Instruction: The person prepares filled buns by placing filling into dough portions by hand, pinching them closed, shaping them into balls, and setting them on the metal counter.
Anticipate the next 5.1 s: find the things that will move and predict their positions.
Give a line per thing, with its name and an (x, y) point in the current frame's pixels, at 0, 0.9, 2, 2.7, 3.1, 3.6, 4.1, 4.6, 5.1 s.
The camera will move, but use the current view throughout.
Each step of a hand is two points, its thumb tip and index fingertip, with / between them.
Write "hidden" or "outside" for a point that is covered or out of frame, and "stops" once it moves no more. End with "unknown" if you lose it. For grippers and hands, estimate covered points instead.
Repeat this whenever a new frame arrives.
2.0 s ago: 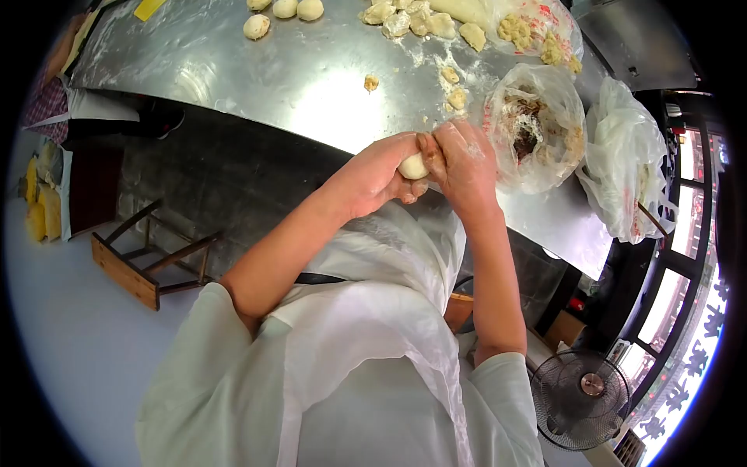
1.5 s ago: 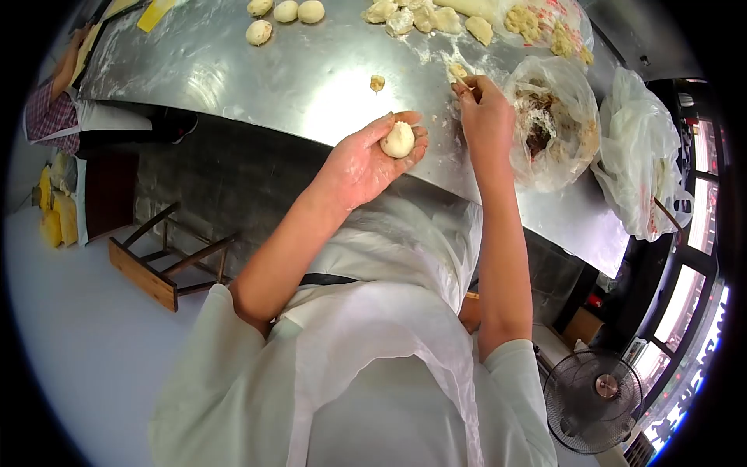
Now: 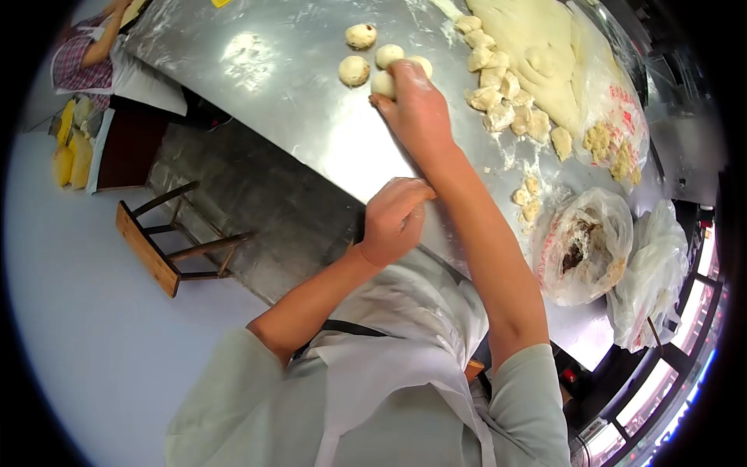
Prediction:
pale dough portion: (483, 99) (459, 191) hidden (491, 254) (529, 247) (583, 228) (574, 237) (559, 241) (555, 255)
clump of dark filling: hidden hidden hidden hidden hidden (565, 268) (565, 270) (587, 278) (574, 276)
left hand: (415, 198)/(430, 192) (472, 198)/(473, 176) (470, 256)/(479, 237) (509, 256)/(512, 251) (552, 260)/(553, 247) (592, 252)/(592, 241) (583, 262)/(587, 250) (565, 261)/(571, 248) (573, 256)/(581, 261)
right hand: (373, 99)/(390, 70) (464, 215)/(480, 195) (506, 193)/(549, 177) (502, 265)/(519, 254) (566, 277)/(578, 263) (559, 274)/(572, 260) (556, 268)/(568, 265) (588, 285)/(595, 272) (566, 283)/(583, 272)

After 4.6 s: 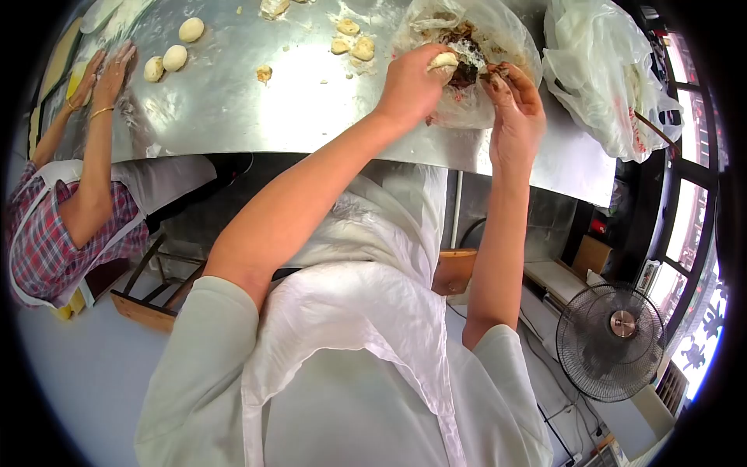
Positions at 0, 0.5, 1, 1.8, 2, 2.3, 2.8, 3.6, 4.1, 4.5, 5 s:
pale dough portion: (442, 64) (432, 76) (365, 86) (337, 120) (336, 126) (332, 136) (325, 124) (316, 116) (328, 129) (315, 122) (306, 121)
clump of dark filling: (491, 75) (447, 72) (373, 86) (337, 119) hidden hidden hidden hidden hidden hidden hidden
left hand: (446, 72)/(449, 57) (426, 52)/(452, 54) (359, 76)/(379, 62) (332, 115)/(352, 115) (339, 119)/(354, 127) (299, 113)/(331, 115) (312, 121)/(331, 121) (281, 111)/(324, 118) (293, 112)/(339, 122) (280, 113)/(330, 114) (264, 104)/(311, 90)
right hand: (495, 81)/(502, 65) (444, 88)/(455, 60) (384, 99)/(389, 78) (319, 157)/(330, 96) (323, 146)/(315, 98) (302, 156)/(310, 82) (304, 143)/(302, 97) (270, 134)/(281, 81) (295, 123)/(296, 88) (308, 95)/(296, 84) (284, 93)/(285, 72)

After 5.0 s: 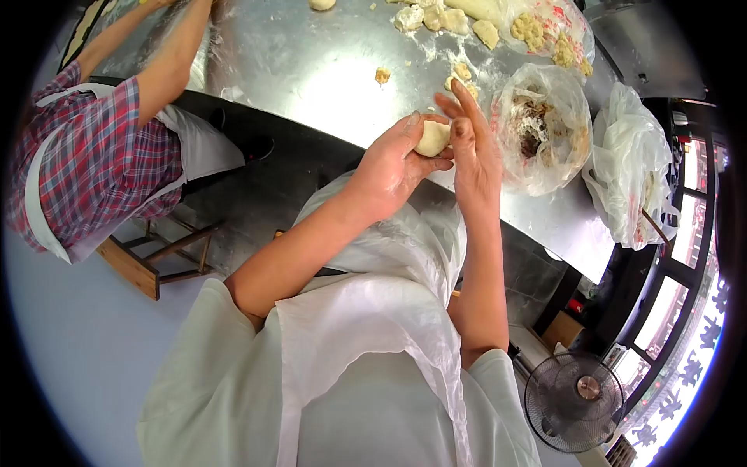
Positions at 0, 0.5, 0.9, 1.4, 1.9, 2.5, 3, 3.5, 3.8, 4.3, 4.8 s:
pale dough portion: (432, 138) (431, 128) (432, 129) (421, 70) (343, 0) stops
pale dough portion: (409, 18) (409, 18) (409, 18) (409, 18) (409, 18) (420, 37) (435, 122) (448, 127) (448, 132) (448, 142) (453, 140)
left hand: (412, 108)/(448, 116) (448, 140)/(440, 107) (375, 109)/(384, 85) (323, 79)/(333, 73) (321, 83)/(332, 75) (351, 59)/(350, 44) (435, 136)/(435, 109) (382, 111)/(392, 97) (388, 107)/(397, 97) (403, 120)/(409, 110) (444, 107)/(462, 125)
right hand: (458, 113)/(445, 94) (480, 141)/(501, 110) (443, 164)/(472, 127) (400, 80)/(421, 50) (332, 8)/outside (412, 46)/(423, 33) (442, 138)/(447, 105) (458, 84)/(493, 63) (433, 80)/(475, 57) (443, 136)/(466, 133) (523, 134)/(525, 126)

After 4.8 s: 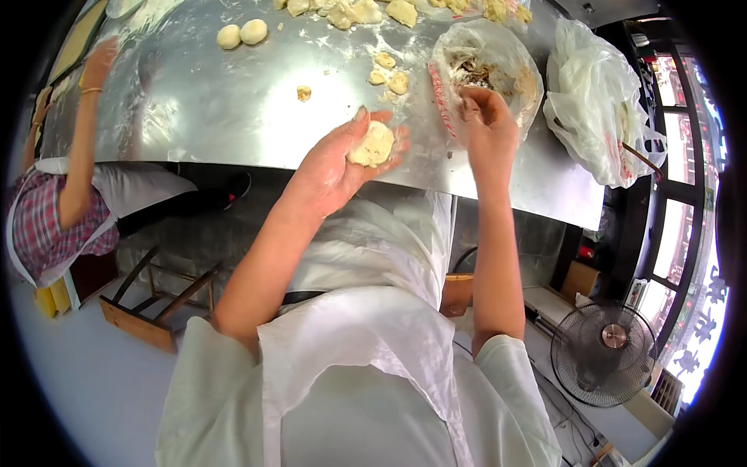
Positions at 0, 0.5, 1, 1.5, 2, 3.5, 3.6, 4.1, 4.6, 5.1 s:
pale dough portion: (371, 144) (462, 86) (487, 85) (491, 95) (491, 106) (431, 122) (433, 129) (420, 145) (411, 141) (420, 148)
clump of dark filling: hidden hidden (490, 118) (492, 118) (498, 125) (428, 116) (432, 122) (420, 133) (409, 131) (416, 137)
left hand: (362, 109)/(391, 118) (478, 93)/(477, 86) (489, 93)/(491, 82) (486, 100)/(488, 90) (483, 108)/(488, 95) (417, 100)/(433, 95) (419, 103)/(438, 98) (423, 132)/(433, 113) (410, 127)/(417, 116) (416, 134)/(424, 125)
right hand: (460, 106)/(461, 97) (481, 135)/(491, 116) (478, 128)/(504, 109) (477, 118)/(491, 109) (488, 128)/(490, 115) (458, 127)/(469, 109) (442, 134)/(453, 110) (437, 147)/(439, 129) (490, 113)/(503, 108) (501, 132)/(497, 114)

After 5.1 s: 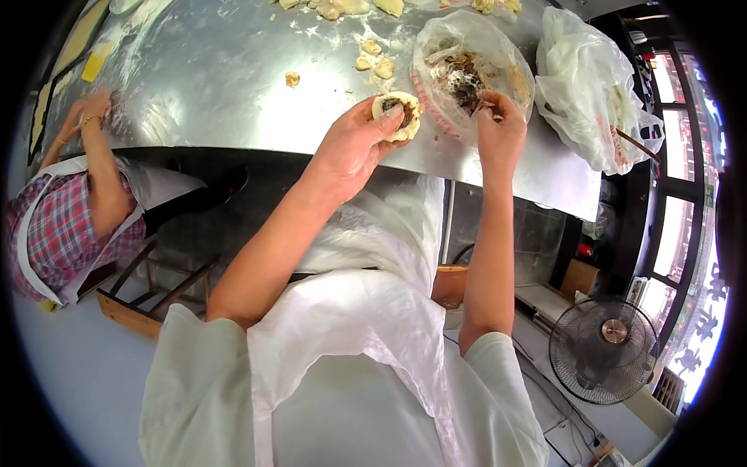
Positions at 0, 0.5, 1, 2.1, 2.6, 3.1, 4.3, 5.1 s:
pale dough portion: (396, 116) (406, 118) (398, 122) (371, 97) (355, 96) (365, 107) (266, 107) (233, 84)
left hand: (396, 108)/(406, 102) (405, 110)/(414, 108) (389, 112)/(399, 121) (317, 77)/(351, 88) (319, 82)/(356, 93) (326, 95)/(363, 102) (239, 91)/(263, 77) (179, 96)/(180, 83)
right hand: (487, 112)/(482, 95) (408, 144)/(434, 84) (378, 132)/(382, 88) (328, 82)/(327, 69) (315, 83)/(313, 80) (332, 87)/(327, 70) (239, 126)/(238, 78) (219, 95)/(216, 65)

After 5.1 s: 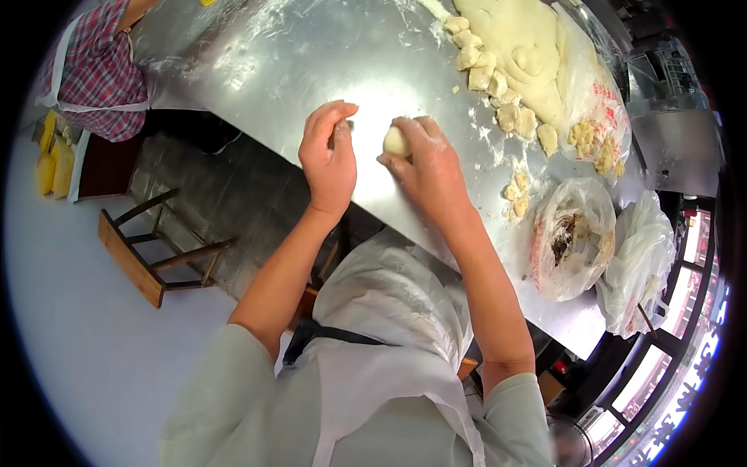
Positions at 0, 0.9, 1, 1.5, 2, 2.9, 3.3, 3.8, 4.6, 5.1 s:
pale dough portion: (397, 141) (391, 61) stops
pale dough portion: (508, 117) (498, 122) (489, 133) (424, 169) (438, 161) (431, 163) (464, 220) (580, 259) (577, 240) (569, 256)
left hand: (344, 124)/(354, 111) (387, 140)/(399, 124) (434, 147)/(430, 113) (435, 173)/(427, 137) (359, 162)/(365, 142) (388, 160)/(387, 139) (454, 190)/(468, 189) (581, 256)/(583, 248) (568, 240)/(570, 231) (558, 253)/(566, 243)
right hand: (388, 154)/(401, 119) (500, 133)/(511, 126) (488, 150)/(503, 140) (434, 191)/(433, 156) (456, 104)/(470, 80) (426, 164)/(440, 150) (495, 206)/(508, 187) (557, 274)/(572, 261) (552, 256)/(565, 246) (554, 256)/(563, 250)

